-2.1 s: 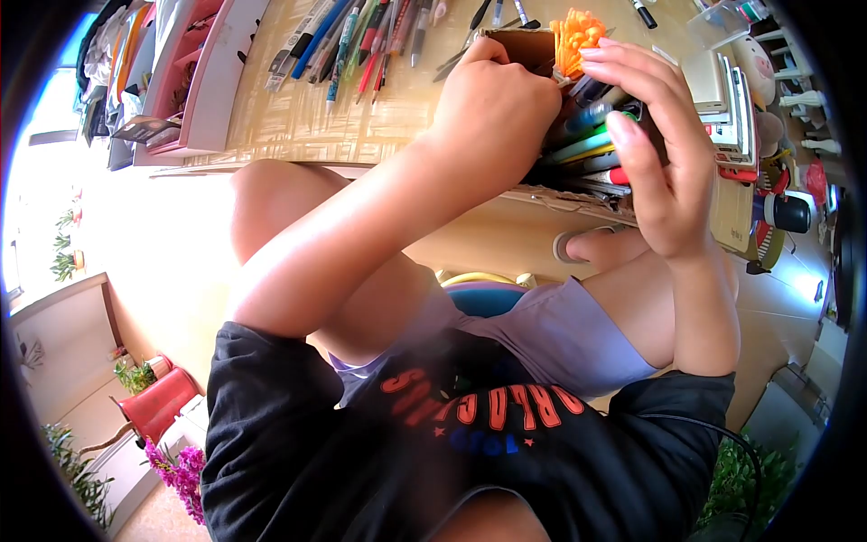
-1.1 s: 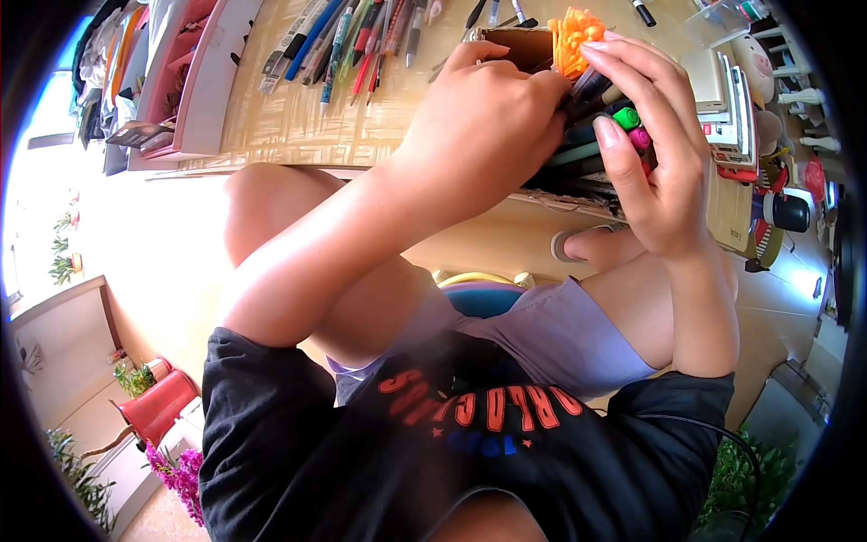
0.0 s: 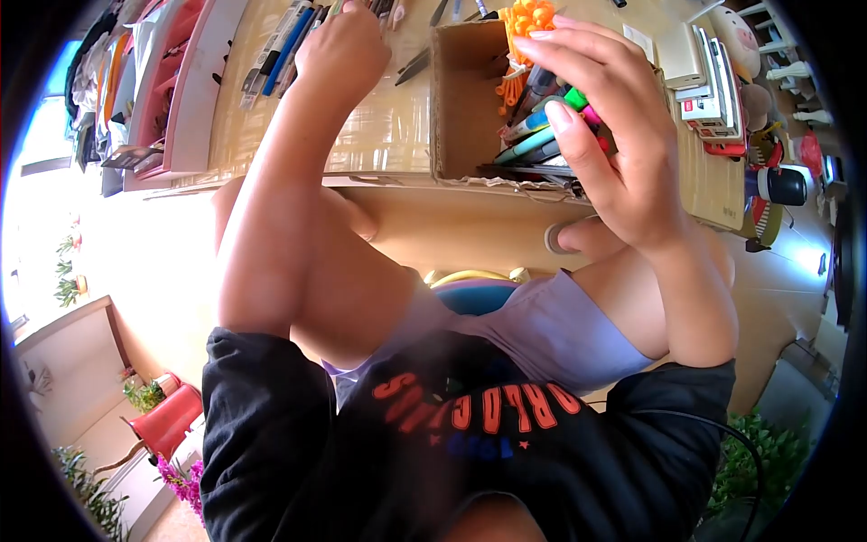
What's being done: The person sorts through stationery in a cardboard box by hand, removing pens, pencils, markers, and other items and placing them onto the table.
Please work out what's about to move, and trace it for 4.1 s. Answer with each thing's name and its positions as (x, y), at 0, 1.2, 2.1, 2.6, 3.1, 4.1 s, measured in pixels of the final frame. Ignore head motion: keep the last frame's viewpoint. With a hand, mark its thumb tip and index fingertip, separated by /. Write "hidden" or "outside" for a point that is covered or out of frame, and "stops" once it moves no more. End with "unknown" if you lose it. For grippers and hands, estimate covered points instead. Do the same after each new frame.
left hand: (380, 45)/(351, 31) (517, 143)/(497, 103) (499, 160)/(500, 145) (502, 168)/(507, 146) (474, 114)/(491, 95) (366, 41)/(348, 52)
right hand: (562, 106)/(531, 46) (560, 110)/(547, 37) (544, 158)/(531, 91) (569, 128)/(545, 102) (563, 141)/(562, 120) (571, 139)/(560, 125)

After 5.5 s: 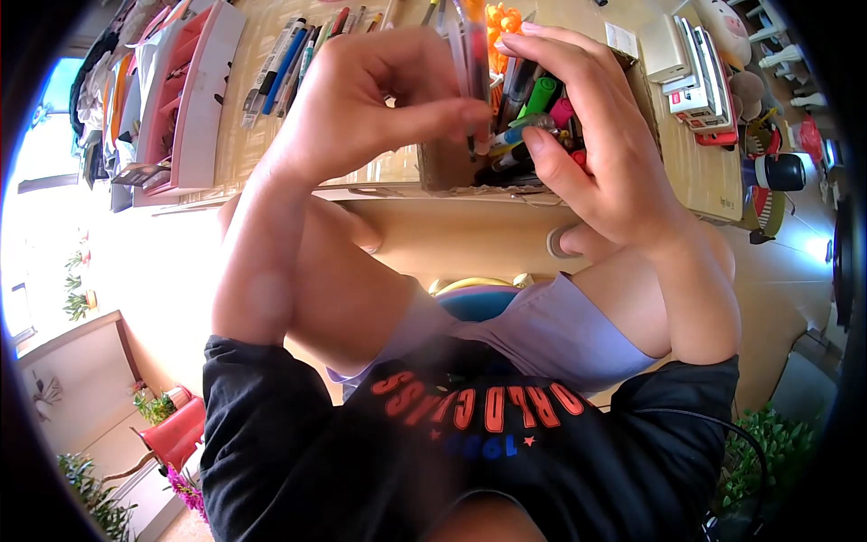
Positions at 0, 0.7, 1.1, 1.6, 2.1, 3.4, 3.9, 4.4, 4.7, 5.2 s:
bunch of assorted pens with orange topper: (528, 106) (511, 109) (511, 110) (511, 106) (493, 108) (501, 101) (507, 99) (510, 97) (510, 97) (527, 97)
red and black pencil: (332, 76) (332, 76) (332, 76) (332, 76) hidden (470, 121) (446, 55) (444, 34) (538, 85) (710, 149)
translucent pinkish pens: (469, 75) (506, 178) (512, 174) hidden hidden hidden hidden hidden hidden hidden
left hand: (467, 116)/(446, 104) (470, 178)/(479, 167) (478, 177)/(473, 163) (341, 40)/(343, 53) (346, 83)/(337, 85) (443, 40)/(456, 4) outside (448, 89)/(441, 20) (499, 134)/(483, 47) (515, 187)/(504, 130)
right hand: (538, 129)/(510, 41) (531, 120)/(497, 73) (532, 127)/(500, 76) (528, 151)/(500, 72) (515, 134)/(490, 69) (570, 138)/(506, 38) (641, 119)/(523, 21) (562, 112)/(550, 48) (515, 147)/(527, 109) unknown

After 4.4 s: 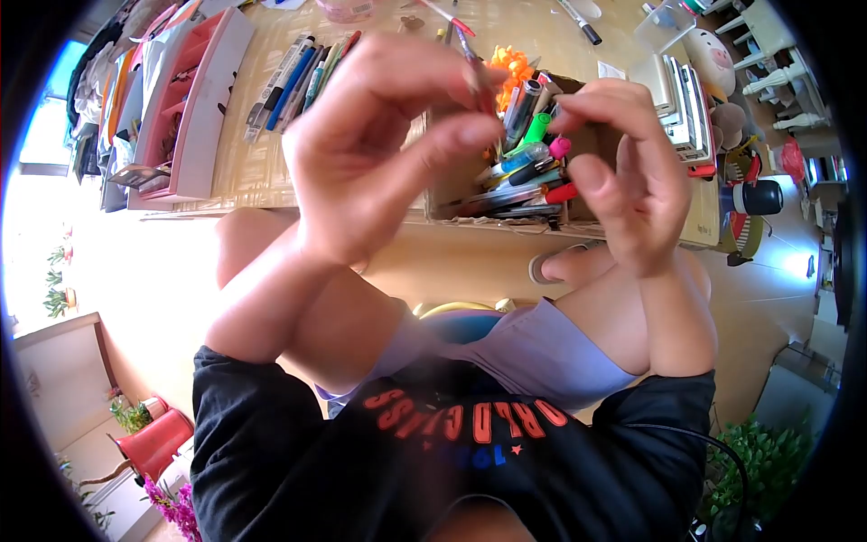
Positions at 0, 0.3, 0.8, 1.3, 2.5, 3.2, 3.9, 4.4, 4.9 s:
brown cardboard box: (531, 152) (531, 152) (531, 152) (531, 152) (531, 152) (531, 152) (532, 151) (525, 152) (504, 140)
bunch of assorted pens with orange topper: (524, 145) (524, 145) (529, 139) (533, 140) (529, 140) (525, 140) (530, 137) (520, 132) (497, 136)
red and black pencil: (481, 88) (549, 137) (687, 193) (683, 197) (621, 195) (568, 201) (543, 202) (587, 196) (572, 196)
left hand: (477, 136)/(477, 74) (511, 176)/(507, 100) (513, 219)/(507, 167) (507, 201)/(503, 188) (485, 202)/(493, 185) (485, 193)/(487, 138) (484, 196)/(486, 165) (488, 201)/(484, 175) (413, 121)/(428, 104)
right hand: (567, 161)/(561, 104) (524, 188)/(535, 155) (804, 191)/(777, 178) (753, 191)/(735, 164) (628, 180)/(620, 190) (614, 182)/(595, 184) (566, 169)/(548, 105) (538, 183)/(518, 170) (510, 166)/(513, 166)

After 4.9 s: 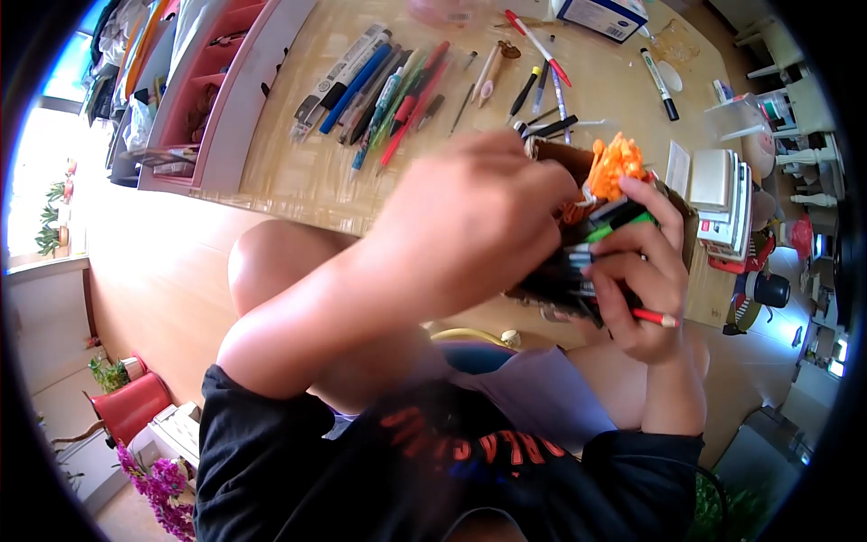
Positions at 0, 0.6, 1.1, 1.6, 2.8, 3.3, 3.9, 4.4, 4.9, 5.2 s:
brown cardboard box: (596, 233) (604, 235) (604, 240) (617, 256) (618, 258) (615, 257) (601, 247) (600, 250) (606, 260) (608, 260)
bunch of assorted pens with orange topper: (596, 233) (609, 232) (609, 241) (616, 236) (625, 232) (618, 252) (605, 240) (604, 244) (610, 250) (612, 249)
tan pen with brown charm: (489, 73) (489, 73) (501, 76) (565, 241) hidden (558, 281) stops
black pen with yellow end: (524, 91) (524, 91) (524, 91) (524, 91) (524, 91) (524, 91) (524, 91) (502, 47) (610, 173) (621, 184)
left hand: (536, 211)/(558, 198) (491, 109)/(487, 83) (480, 82)/(462, 89) (592, 257)/(588, 213) (568, 288)/(595, 287) (511, 116)/(505, 101) (516, 126)/(496, 118) (491, 65)/(474, 61) (553, 162)/(574, 147) (576, 187)/(577, 156)
right hand: (603, 271)/(605, 271) (602, 323)/(611, 289) (613, 318)/(617, 287) (614, 305)/(618, 293) (619, 290)/(624, 288) (639, 315)/(621, 283) (639, 306)/(618, 275) (639, 305)/(617, 276) (644, 310)/(608, 249) (640, 310)/(608, 248)

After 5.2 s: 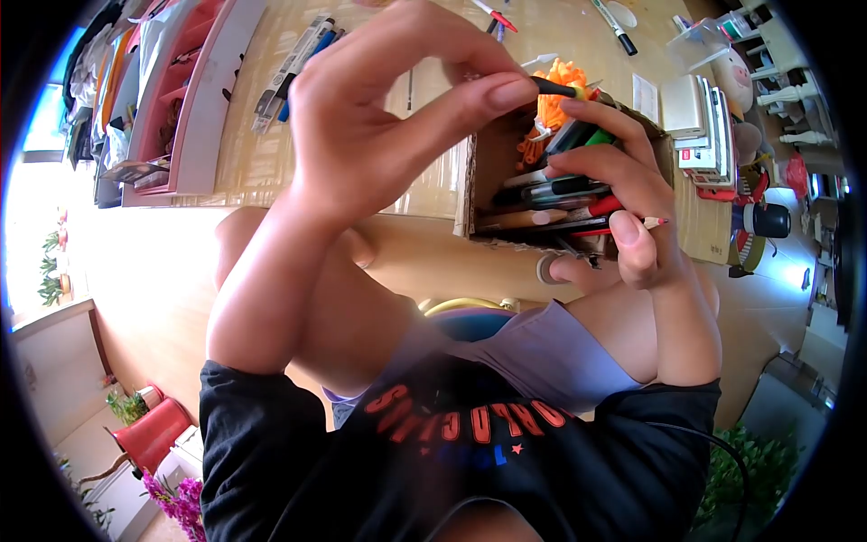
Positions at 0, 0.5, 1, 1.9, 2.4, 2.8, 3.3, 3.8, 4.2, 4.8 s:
brown cardboard box: (561, 173) (560, 171) (562, 172) (561, 171) (561, 171) (579, 174) (576, 173) (577, 174) (578, 175) (563, 170)
red and black pencil: (607, 230) (608, 229) (609, 229) (610, 230) (613, 232) (625, 230) (630, 228) (630, 227) (631, 227) (624, 228)
black pen with yellow end: (549, 88) (521, 145) hidden hidden hidden hidden hidden hidden hidden hidden
long black pen: (473, 93) (473, 93) (473, 93) (473, 93) (462, 85) (483, 69) (514, 101) (498, 170) hidden hidden
left hand: (487, 91)/(481, 62) (509, 134)/(483, 100) (522, 236)/(519, 220) (422, 57)/(414, 48) (436, 112)/(423, 92) (452, 93)/(450, 66) (499, 122)/(458, 74) (511, 217)/(481, 160) (515, 225)/(522, 194) (486, 35)/(488, 37)
right hand: (607, 220)/(562, 167) (608, 218)/(563, 170) (606, 219)/(563, 169) (606, 220)/(563, 177) (603, 223)/(564, 179) (604, 226)/(573, 183) (603, 226)/(573, 183) (601, 226)/(573, 187) (607, 226)/(570, 181) (591, 209)/(572, 200)

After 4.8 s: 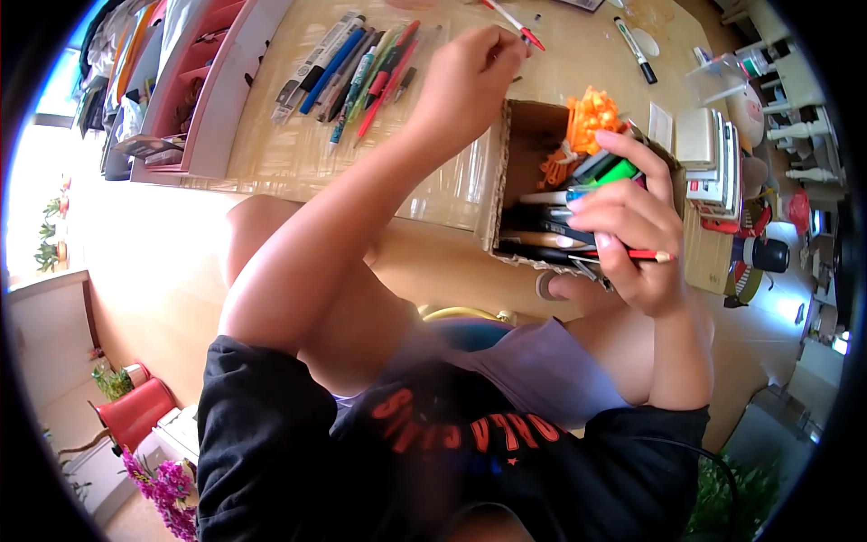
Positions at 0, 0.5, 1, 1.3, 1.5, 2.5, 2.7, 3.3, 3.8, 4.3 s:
brown cardboard box: (583, 194) (612, 230) (623, 233) (625, 230) (626, 237) (626, 243) (630, 247) (643, 262) (634, 245) (608, 188)
bunch of assorted pens with orange topper: (585, 187) (625, 232) (627, 231) (625, 229) (626, 233) (633, 231) (638, 236) (644, 250) (633, 237) (587, 169)
red and black pencil: (634, 255) (670, 301) (672, 299) (669, 296) (668, 296) (669, 293) (672, 295) (677, 298) (674, 278) (637, 198)
lavender patterned pencil: (528, 63) (522, 57) (529, 77) (485, 96) (485, 96) (485, 96) (485, 96) (485, 96) (525, 83) (511, 66)
clear gray pen: hidden (517, 48) (531, 66) (529, 70) (529, 70) (529, 70) (529, 70) (529, 70) (529, 70) hidden
thin pen refill: hidden (531, 107) (474, 120) (425, 134) (425, 134) (425, 134) (425, 134) (425, 134) hidden hidden
left hand: (519, 52)/(519, 54) (516, 108)/(513, 79) (491, 93)/(494, 67) (557, 128)/(588, 123) (538, 131)/(575, 133) (580, 181)/(579, 154) (581, 158)/(572, 135) (631, 229)/(642, 173) (505, 91)/(494, 75) (485, 77)/(470, 69)
right hand: (605, 234)/(587, 224) (645, 280)/(631, 272) (645, 277)/(630, 268) (642, 275)/(629, 268) (642, 275)/(630, 269) (644, 274)/(632, 265) (644, 275)/(629, 250) (643, 274)/(646, 218) (651, 247)/(641, 213) (607, 173)/(583, 133)

